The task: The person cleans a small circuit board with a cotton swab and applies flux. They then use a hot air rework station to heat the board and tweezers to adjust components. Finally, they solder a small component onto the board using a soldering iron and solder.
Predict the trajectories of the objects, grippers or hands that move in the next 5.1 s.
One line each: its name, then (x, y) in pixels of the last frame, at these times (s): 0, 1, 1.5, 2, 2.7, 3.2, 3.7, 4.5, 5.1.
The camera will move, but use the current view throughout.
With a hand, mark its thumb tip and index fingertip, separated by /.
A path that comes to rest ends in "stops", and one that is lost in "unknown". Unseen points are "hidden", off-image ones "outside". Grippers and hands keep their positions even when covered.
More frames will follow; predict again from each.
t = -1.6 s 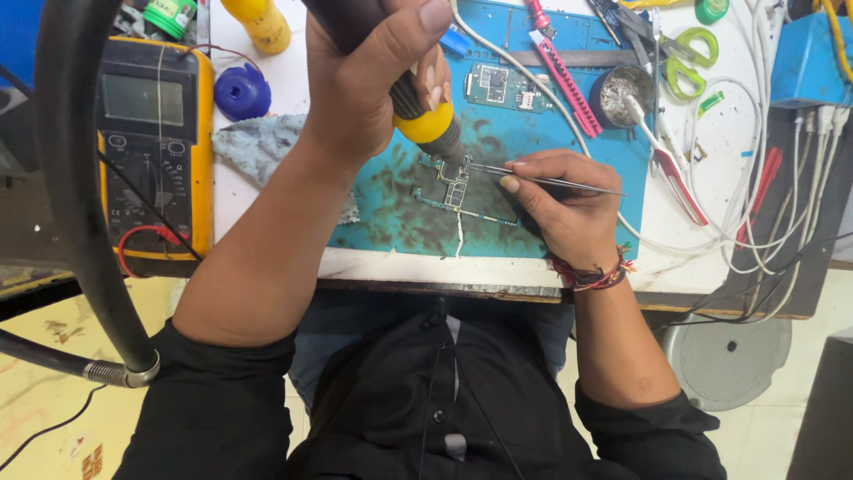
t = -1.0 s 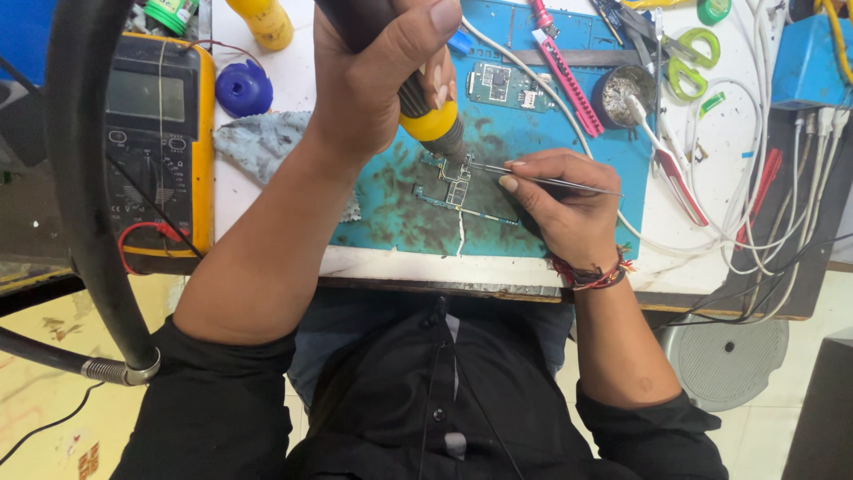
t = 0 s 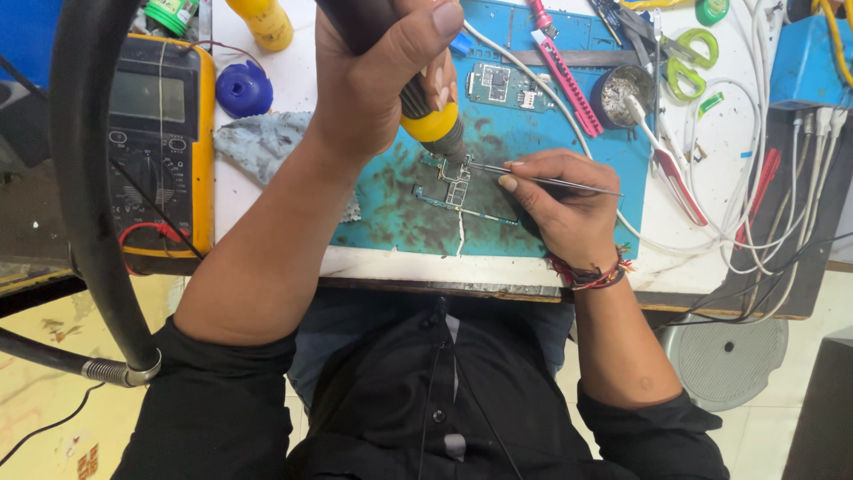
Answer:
left hand: (447, 16)/(424, 71) (451, 18)/(427, 71) (452, 24)/(428, 72) stops

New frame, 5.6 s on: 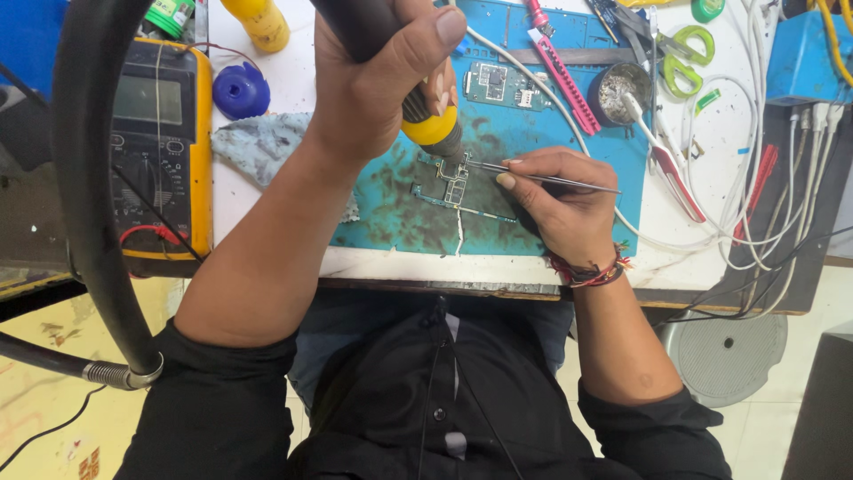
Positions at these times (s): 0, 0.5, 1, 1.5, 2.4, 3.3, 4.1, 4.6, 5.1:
black and yellow hot air gun: (413, 92) (411, 93) (410, 91) (406, 88) (405, 93) (400, 92) (405, 93) (403, 92) (395, 87)
metal tweezers: (544, 177) (543, 178) (547, 178) (559, 166) (549, 178) (555, 172) (542, 182) (548, 179) (560, 166)
left hand: (451, 25)/(424, 80) (449, 26)/(422, 81) (448, 23)/(422, 77) (438, 17)/(422, 63) (441, 22)/(422, 72) (432, 18)/(415, 74) (440, 24)/(421, 80) (436, 23)/(420, 76) (420, 14)/(415, 54)
right hand: (505, 179)/(512, 166) (505, 180)/(512, 166) (507, 179)/(515, 166) (526, 164)/(535, 151) (511, 177)/(520, 166) (517, 170)/(528, 159) (505, 181)/(512, 170) (512, 179)/(518, 166) (525, 164)/(535, 151)

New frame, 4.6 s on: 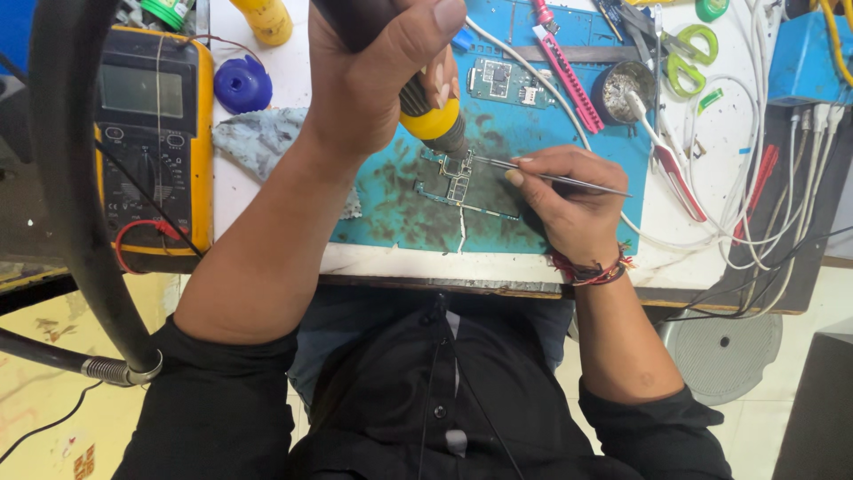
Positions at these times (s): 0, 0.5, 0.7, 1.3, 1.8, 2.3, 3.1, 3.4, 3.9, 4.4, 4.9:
black and yellow hot air gun: (411, 88) (403, 83) (400, 83) (391, 81) (176, 357) outside (12, 136) stops
metal tweezers: (553, 177) (565, 164) (564, 165) (563, 165) (581, 165) (575, 179) (553, 172) (549, 179) (547, 186) stops
left hand: (447, 17)/(428, 71) (431, 7)/(424, 49) (426, 4)/(420, 46) outside/(415, 34) outside/(132, 326) outside/(58, 195) (420, 208)/(388, 166) (468, 213)/(433, 117) (469, 216)/(434, 121) stops
right hand: (515, 177)/(523, 164) (529, 161)/(539, 149) (528, 162)/(538, 149) (526, 163)/(537, 150) (543, 161)/(555, 149) (539, 173)/(552, 159) (519, 164)/(530, 154) (514, 169)/(525, 161) (514, 176)/(524, 169) stops

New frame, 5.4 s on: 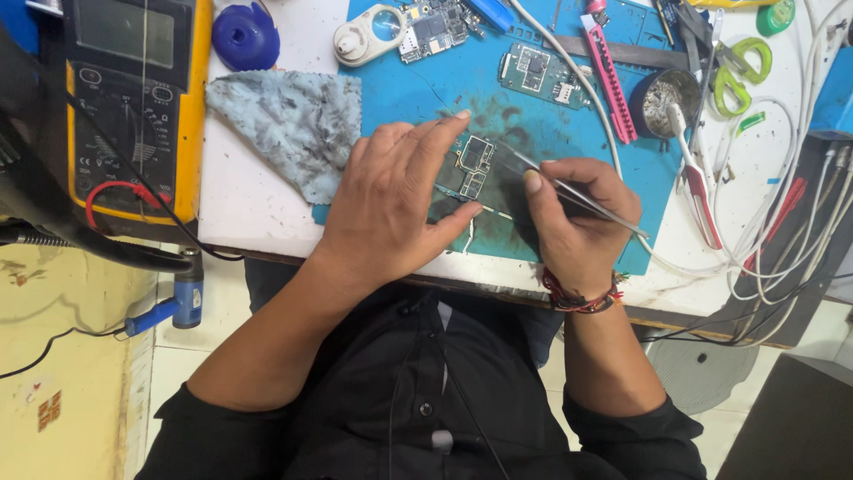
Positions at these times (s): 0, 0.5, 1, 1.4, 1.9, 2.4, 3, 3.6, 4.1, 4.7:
metal tweezers: (572, 192) (596, 179) (606, 181) (595, 188) (554, 208) (553, 207) (552, 207) (550, 205) (617, 205) (774, 176)
narrow-armed phone circuit board: (475, 171) (474, 165) (459, 167) (456, 172) (460, 172) (463, 170) (463, 172) (463, 171) (463, 173) (464, 179)
red and white toothbrush: (694, 176) (694, 176) (694, 176) (694, 176) (694, 176) (694, 176) (694, 176) (694, 176) (694, 176) (769, 118)
left hand: (476, 215)/(459, 112) (496, 199)/(460, 107) (470, 196)/(471, 127) (448, 201)/(475, 143) (444, 204)/(439, 191) (448, 201)/(439, 192) (449, 199)/(441, 190) (448, 198)/(439, 187) (448, 194)/(451, 159) (448, 199)/(455, 162)
right hand: (537, 173)/(550, 169) (565, 162)/(581, 155) (581, 165)/(596, 159) (565, 174)/(577, 165) (519, 191)/(530, 184) (515, 190)/(527, 182) (514, 190)/(525, 183) (515, 190)/(524, 183) (610, 181)/(617, 160) (774, 160)/(820, 130)

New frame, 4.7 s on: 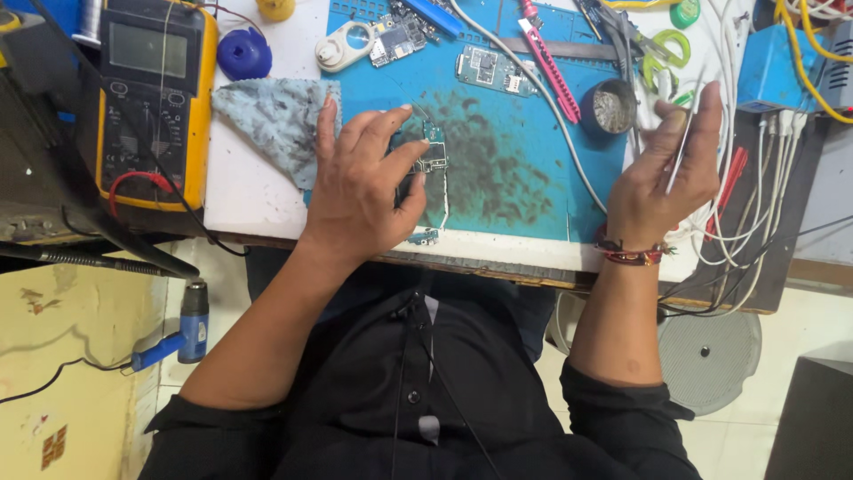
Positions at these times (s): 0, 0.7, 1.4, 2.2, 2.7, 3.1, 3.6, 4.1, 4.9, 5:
metal tweezers: (685, 136) (642, 124) (511, 193) (503, 223) (484, 229) (483, 222) (477, 223) (490, 212) (494, 206) (488, 209)
narrow-armed phone circuit board: (431, 163) (431, 165) (420, 227) stops
small round flux tin: (609, 108) (619, 110) (423, 161) stops
red and white toothbrush: (665, 88) (655, 147) stops
left hand: (418, 180)/(421, 148) (424, 185)/(422, 148) (439, 201)/(404, 122) (439, 197)/(411, 129) stops
right hand: (680, 122)/(710, 94) (592, 121)/(660, 74) (497, 199)/(517, 166) (475, 214)/(484, 200) (458, 218)/(465, 204) (463, 221)/(471, 204) (456, 217)/(463, 201) (475, 213)/(478, 196) (484, 205)/(487, 187) (474, 210)/(478, 193)

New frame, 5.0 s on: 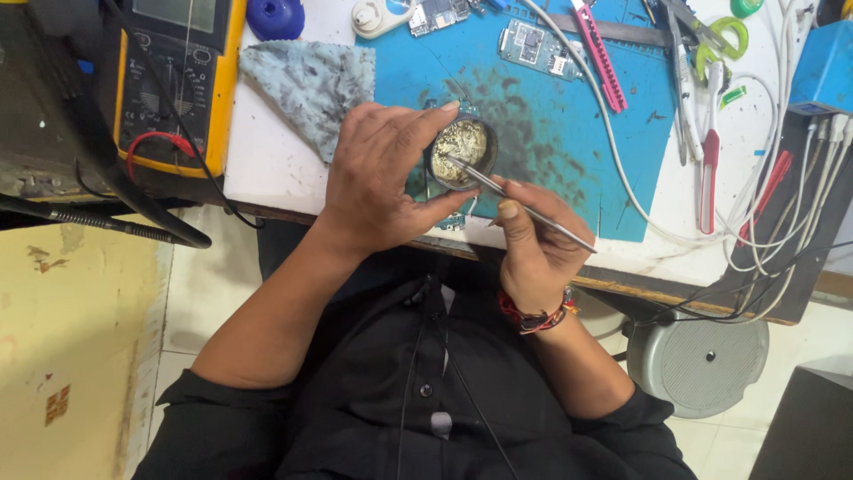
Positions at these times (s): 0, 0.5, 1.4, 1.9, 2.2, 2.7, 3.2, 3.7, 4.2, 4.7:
metal tweezers: (521, 205) (515, 204) (522, 211) (511, 221) (507, 221) (512, 211) (513, 213) (505, 209) stops
small round flux tin: (460, 152) (458, 154) (410, 133) (452, 168) stops
left hand: (474, 194)/(452, 108) (473, 193)/(451, 111) (438, 174)/(384, 84) (468, 203)/(437, 124) stops
right hand: (507, 205)/(513, 187) (502, 204)/(506, 185) (511, 218)/(519, 194) (488, 223)/(500, 203) (487, 224)/(497, 205) (502, 219)/(510, 198) (498, 221)/(508, 199) (491, 215)/(501, 195) stops

